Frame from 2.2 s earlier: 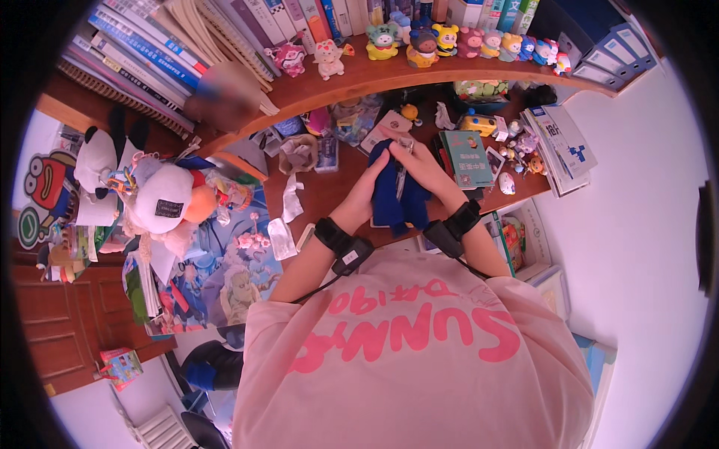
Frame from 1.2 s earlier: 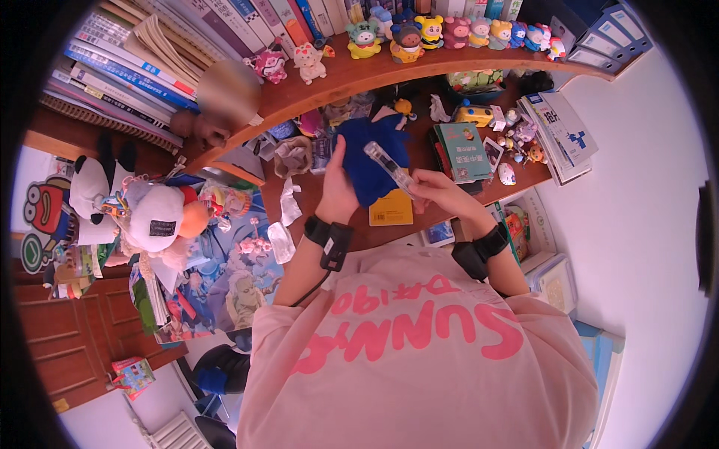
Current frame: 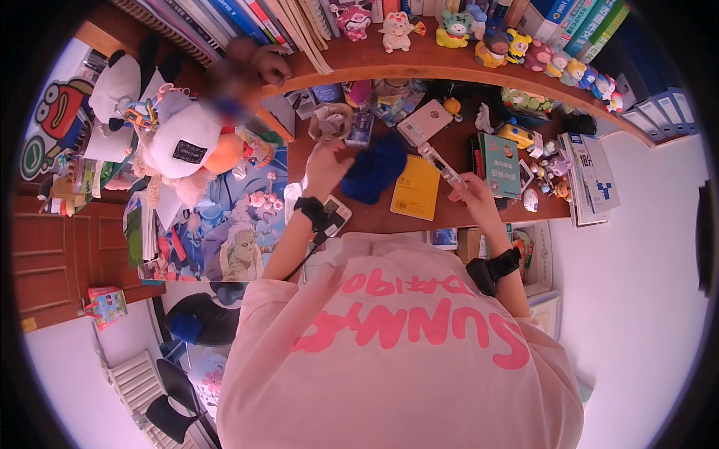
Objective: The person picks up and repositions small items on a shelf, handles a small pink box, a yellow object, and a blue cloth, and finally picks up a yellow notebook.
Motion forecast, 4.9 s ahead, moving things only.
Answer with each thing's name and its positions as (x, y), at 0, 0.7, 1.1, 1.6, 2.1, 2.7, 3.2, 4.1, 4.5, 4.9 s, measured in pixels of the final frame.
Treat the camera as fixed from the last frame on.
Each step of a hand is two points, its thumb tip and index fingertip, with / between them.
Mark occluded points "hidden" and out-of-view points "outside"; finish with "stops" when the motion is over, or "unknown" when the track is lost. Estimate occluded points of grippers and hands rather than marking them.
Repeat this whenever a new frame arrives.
slim clear plastic case: (440, 165) (392, 152) (401, 129) (411, 145) (420, 160) (438, 164) (436, 142) (450, 149) (451, 159) (554, 175)
white wipe: (334, 155) (351, 142) (349, 123) (396, 141) (407, 133) (411, 142) (419, 151) (336, 155) (309, 175) (314, 173)
left hand: (355, 164)/(345, 146) (370, 153)/(388, 134) (334, 133)/(353, 114) (431, 160)/(441, 133) (392, 120)/(399, 109) (425, 161)/(445, 140) (432, 178)/(453, 153) (334, 161)/(346, 148) (326, 177)/(340, 166) (383, 163)/(394, 153)
right hand: (456, 184)/(453, 185) (409, 158)/(403, 161) (433, 148)/(422, 146) (443, 132)/(414, 132) (435, 148)/(414, 153) (442, 140)/(423, 144) (456, 133)/(430, 138) (462, 143)/(450, 147) (464, 160)/(455, 165) (563, 185)/(567, 180)

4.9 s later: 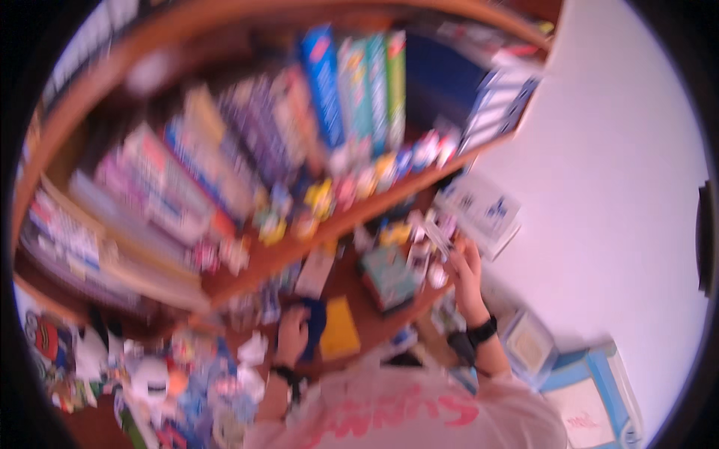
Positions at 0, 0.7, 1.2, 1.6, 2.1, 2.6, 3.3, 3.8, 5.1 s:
slim clear plastic case: (436, 235) (561, 10) (548, 12) (540, 7) hidden hidden hidden hidden outside
small pink box: hidden hidden hidden hidden hidden hidden (440, 251) (484, 187) hidden
left hand: (303, 300)/(307, 287) (329, 306)/(316, 293) (323, 306)/(310, 297) (330, 302)/(318, 293) (337, 304)/(323, 290) (343, 306)/(330, 286) (339, 315)/(331, 291) (338, 316)/(329, 292) (332, 308)/(315, 297)
right hand: (449, 237)/(450, 230) (570, 15)/(572, 22) (560, 16)/(561, 10) (552, 18)/(551, 13) (548, 127)/(543, 125) (436, 260)/(431, 257) (419, 262)/(423, 255) (482, 192)/(483, 182) (532, 10)/(532, 6)

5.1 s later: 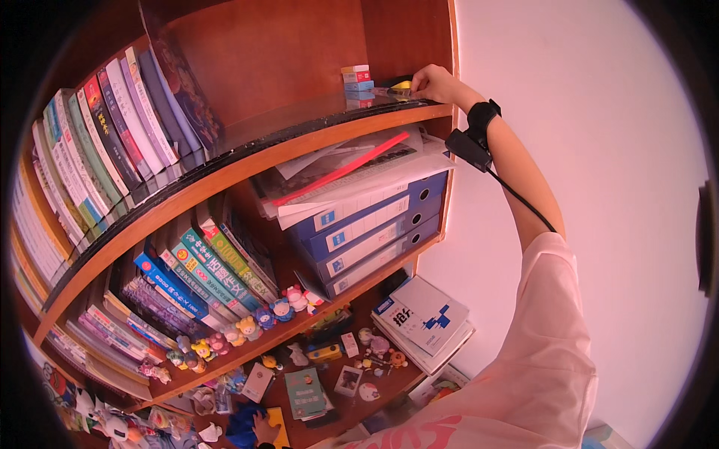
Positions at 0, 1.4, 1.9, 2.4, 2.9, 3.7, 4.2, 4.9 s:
clear plastic box with blue label: (224, 400) (224, 400) (224, 400) (224, 400) (229, 400) (295, 395) (484, 145) (433, 93)
left hand: (282, 427)/(269, 416) (281, 425)/(269, 411) (286, 425)/(271, 411) (236, 413)/(223, 411) (239, 406)/(222, 411) (296, 414)/(274, 385) (286, 407)/(286, 406) (283, 415)/(283, 414)
right hand: (414, 96)/(414, 91) (436, 357)/(432, 356) (387, 388)/(382, 386) (340, 390)/(336, 388) (348, 400)/(345, 398) (316, 409)/(299, 374) (490, 161)/(513, 137) (434, 95)/(457, 88)

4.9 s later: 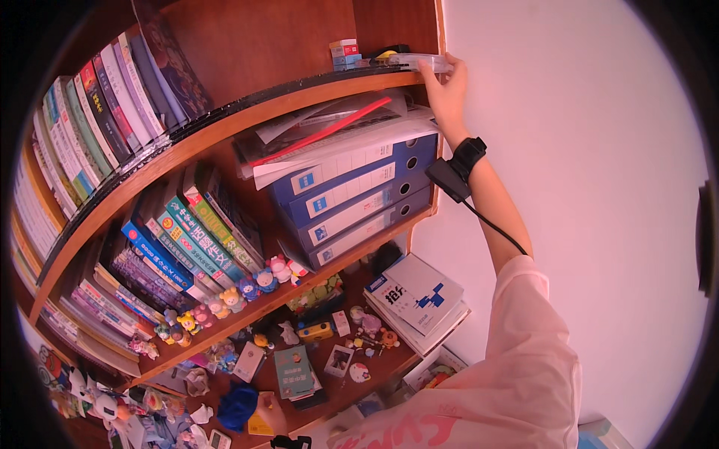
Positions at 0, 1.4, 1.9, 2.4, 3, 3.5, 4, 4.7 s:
blue cloth: (237, 406) (235, 398) (250, 397) (293, 391) (257, 418) (271, 438) (273, 428) (278, 421)
left hand: (272, 397)/(273, 396) (242, 410)/(234, 402) (249, 414)/(241, 394) (278, 443)/(271, 408) (278, 443)/(253, 417) (278, 441)/(254, 416) (276, 441)/(254, 415) (271, 443)/(265, 425)
right hand: (419, 63)/(445, 57) (259, 403)/(250, 390) (252, 367)/(262, 375) (302, 360)/(299, 367) (258, 417)/(251, 404) (285, 444)/(269, 440) (271, 419)/(260, 413) (281, 413)/(272, 399)

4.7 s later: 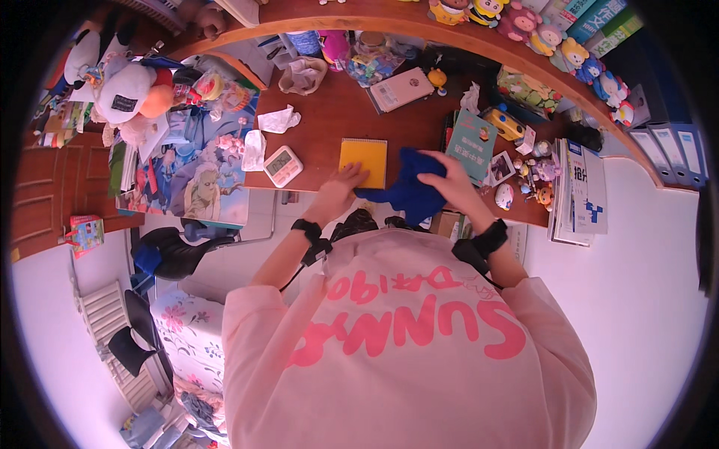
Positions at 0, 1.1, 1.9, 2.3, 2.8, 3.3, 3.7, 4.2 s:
blue cloth: (413, 186) (402, 132) (418, 147) stops
yellow spiral notebook: (363, 164) (342, 130) (540, 16) (643, 72) (655, 98) (661, 172) (629, 178) hidden
left hand: (352, 194)/(366, 171) (307, 126)/(328, 119) outside (599, 61)/(592, 44) (608, 90)/(605, 74) (583, 183)/(630, 174) (593, 200)/(611, 138) (545, 169)/(567, 159)
right hand: (422, 178)/(421, 153) (408, 121)/(410, 99) (575, 86)/(566, 55) (649, 105)/(650, 92) (655, 126)/(663, 108) (639, 179)/(637, 155) (620, 192)/(629, 178) unknown

